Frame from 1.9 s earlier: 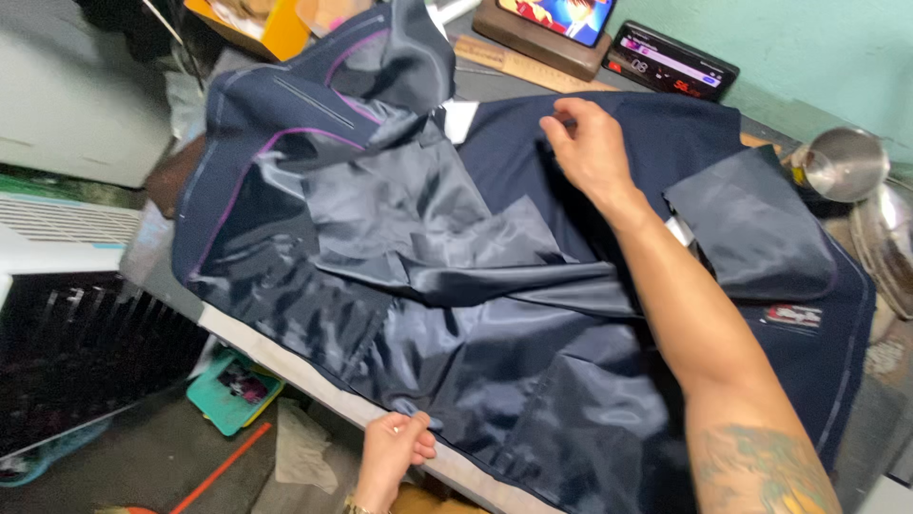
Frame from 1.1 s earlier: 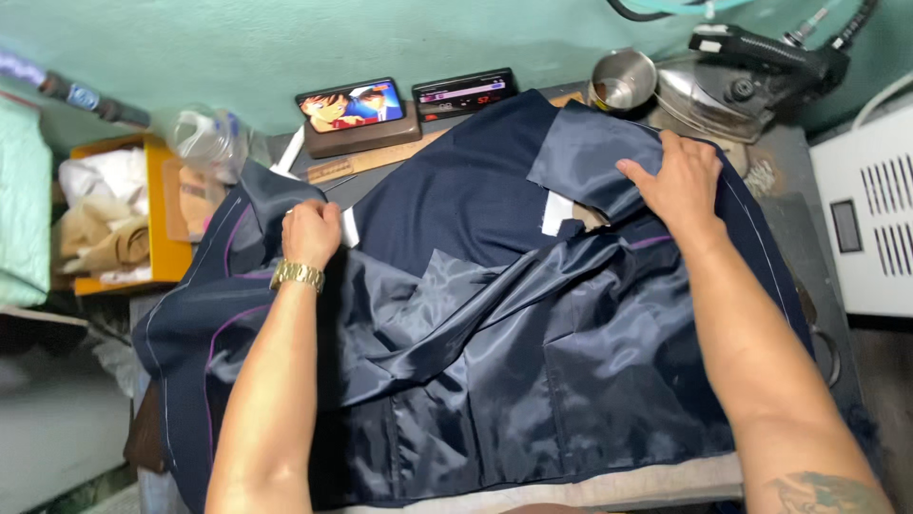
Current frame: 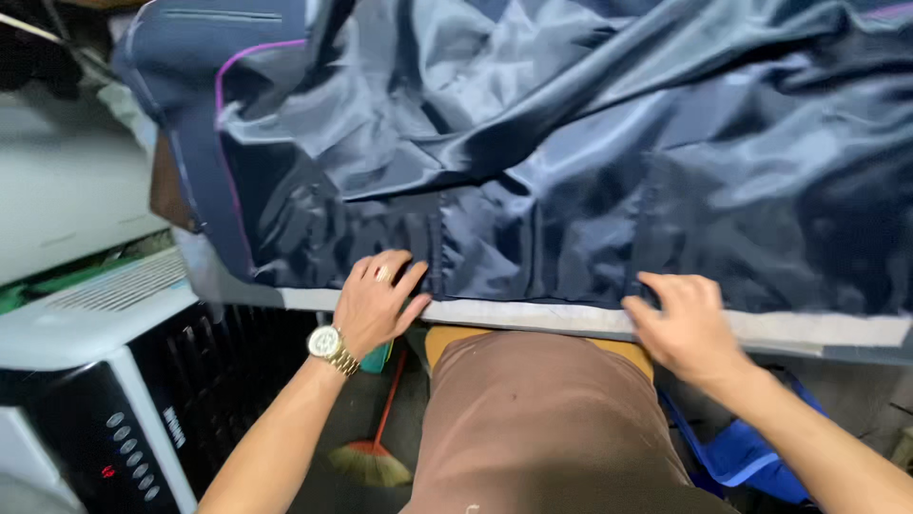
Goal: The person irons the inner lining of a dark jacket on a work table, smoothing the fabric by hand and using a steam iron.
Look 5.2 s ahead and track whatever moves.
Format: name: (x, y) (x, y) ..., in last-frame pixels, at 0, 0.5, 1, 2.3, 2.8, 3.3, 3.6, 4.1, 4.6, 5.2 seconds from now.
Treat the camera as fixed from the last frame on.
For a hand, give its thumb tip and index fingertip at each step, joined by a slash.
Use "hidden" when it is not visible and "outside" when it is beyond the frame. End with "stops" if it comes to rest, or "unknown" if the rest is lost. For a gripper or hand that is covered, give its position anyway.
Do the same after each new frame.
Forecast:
navy jacket with satin lining: (542, 107) (546, 155) (545, 129) (532, 81) (528, 101) (516, 90) (537, 77) (547, 66) (541, 59) (537, 38)
left hand: (428, 293)/(425, 264) (430, 303)/(433, 295) (431, 319)/(442, 302) outside outside (21, 27)/(26, 46) (82, 26)/(43, 15) outside outside outside
right hand: (639, 317)/(631, 302) (636, 297)/(632, 290) (615, 325)/(618, 313) outside outside outside outside outside outside (551, 33)/(559, 8)

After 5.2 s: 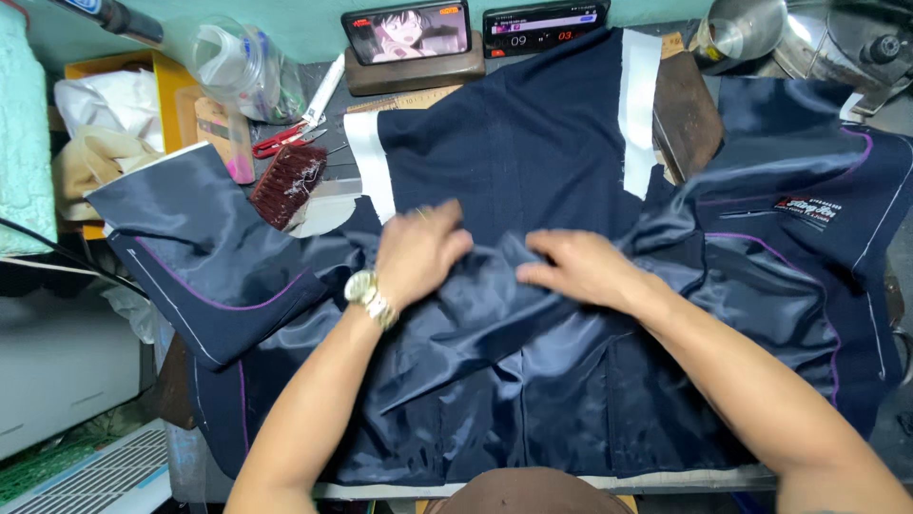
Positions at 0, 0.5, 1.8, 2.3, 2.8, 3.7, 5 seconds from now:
navy jacket with satin lining: (514, 278) (510, 282) (530, 294) (515, 298) (522, 311) (510, 298) (502, 270)
left hand: (462, 234)/(451, 227) (422, 214)/(423, 184) (557, 268)/(572, 255) (612, 211)/(627, 188) (447, 262)/(452, 246) (434, 294)/(423, 292) (481, 461)/(488, 458)
right hand: (524, 278)/(525, 256) (566, 191)/(568, 178) outside unknown

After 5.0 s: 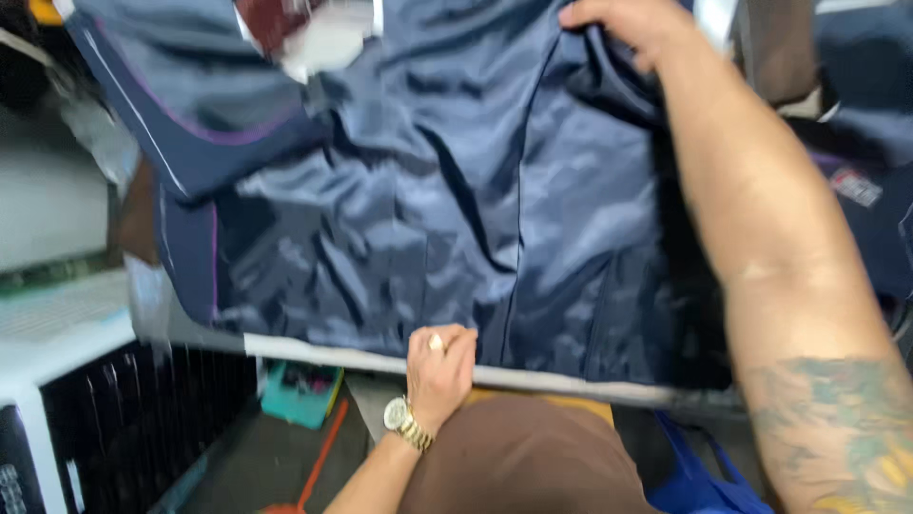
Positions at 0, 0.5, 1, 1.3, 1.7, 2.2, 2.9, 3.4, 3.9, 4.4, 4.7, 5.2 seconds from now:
navy jacket with satin lining: (528, 143) (512, 177) (546, 151) (551, 148) (545, 153) (559, 150) (534, 146) (541, 138) (547, 128) (548, 135) (540, 152) (541, 146)
left hand: (466, 338)/(474, 336) (486, 372)/(492, 367) (497, 361)/(508, 386) (503, 363)/(504, 392) (506, 356)/(507, 384) (456, 346)/(459, 338) (447, 137)/(447, 113) (502, 47)/(508, 4) (480, 60)/(487, 27) (532, 65)/(547, 33) (545, 56)/(558, 24) (539, 57)/(555, 19)

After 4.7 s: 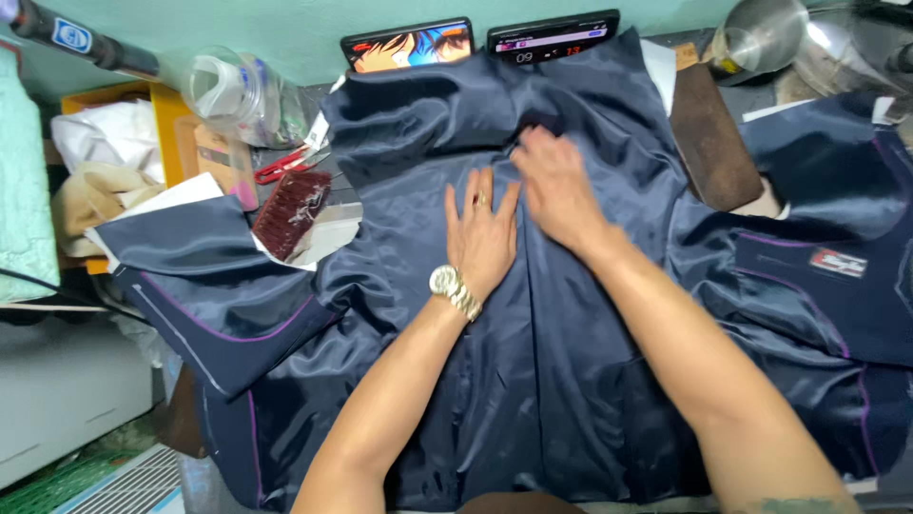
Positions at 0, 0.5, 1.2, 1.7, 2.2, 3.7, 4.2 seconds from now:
left hand: (512, 213)/(516, 187) (507, 215)/(512, 184) (409, 291)/(411, 266) (426, 297)/(419, 271) (507, 352)/(506, 317) (467, 292)/(464, 297) (487, 345)/(486, 318)
right hand: (527, 162)/(519, 149) (544, 129)/(543, 116) (461, 419)/(451, 408) (465, 411)/(458, 396) (541, 336)/(544, 317) (575, 331)/(577, 322) (589, 333)/(606, 315)

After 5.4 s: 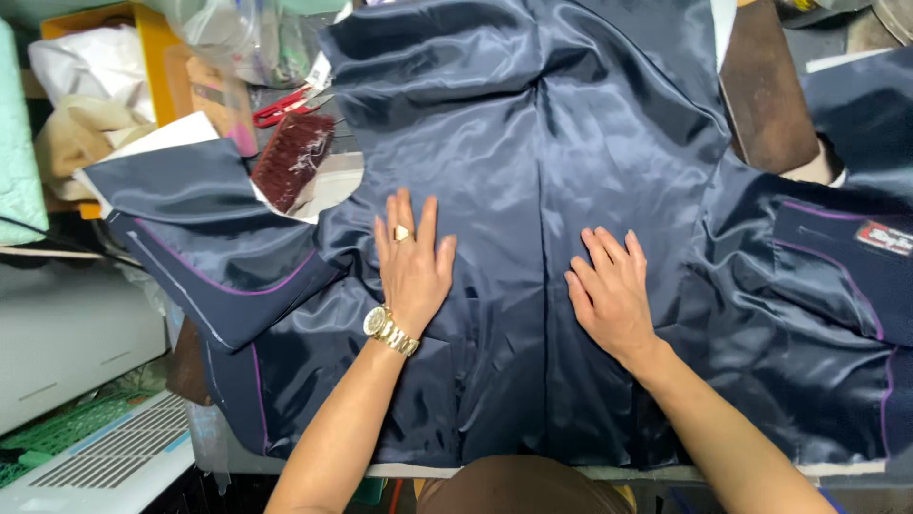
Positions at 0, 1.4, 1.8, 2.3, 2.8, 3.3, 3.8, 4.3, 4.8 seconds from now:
navy jacket with satin lining: (542, 250) (547, 297) (552, 311) (552, 363) (559, 374) (558, 355) (556, 338) (551, 348) (554, 353)
left hand: (442, 233)/(422, 195) (538, 374)/(535, 344) (533, 474)/(539, 454) outside (487, 495)/(490, 478) (519, 499)/(528, 485) (541, 511)/(556, 502) (503, 501)/(508, 485) (531, 512)/(538, 498)
right hand: (568, 270)/(575, 253) (570, 378)/(574, 359) outside/(565, 510) outside outside (626, 507)/(627, 500) outside/(630, 506) outside/(547, 504) outside/(554, 511)

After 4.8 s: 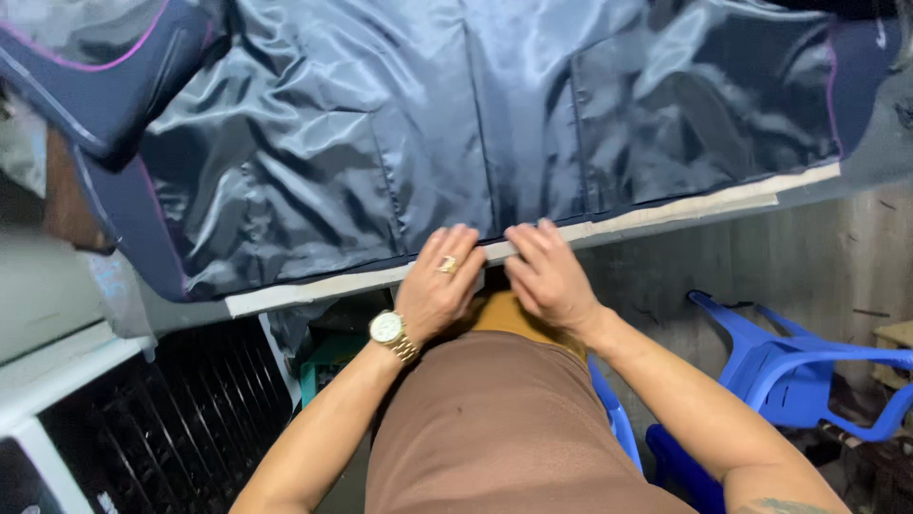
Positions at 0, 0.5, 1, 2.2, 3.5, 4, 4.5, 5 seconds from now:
navy jacket with satin lining: (471, 64) (480, 60) (470, 23) outside outside outside outside outside
left hand: (481, 271)/(484, 248) (471, 246)/(482, 224) (519, 178)/(526, 147) (352, 128)/(331, 97) outside outside outside outside
right hand: (503, 273)/(504, 261) (602, 244)/(605, 233) (574, 192)/(578, 177) outside outside outside outside outside

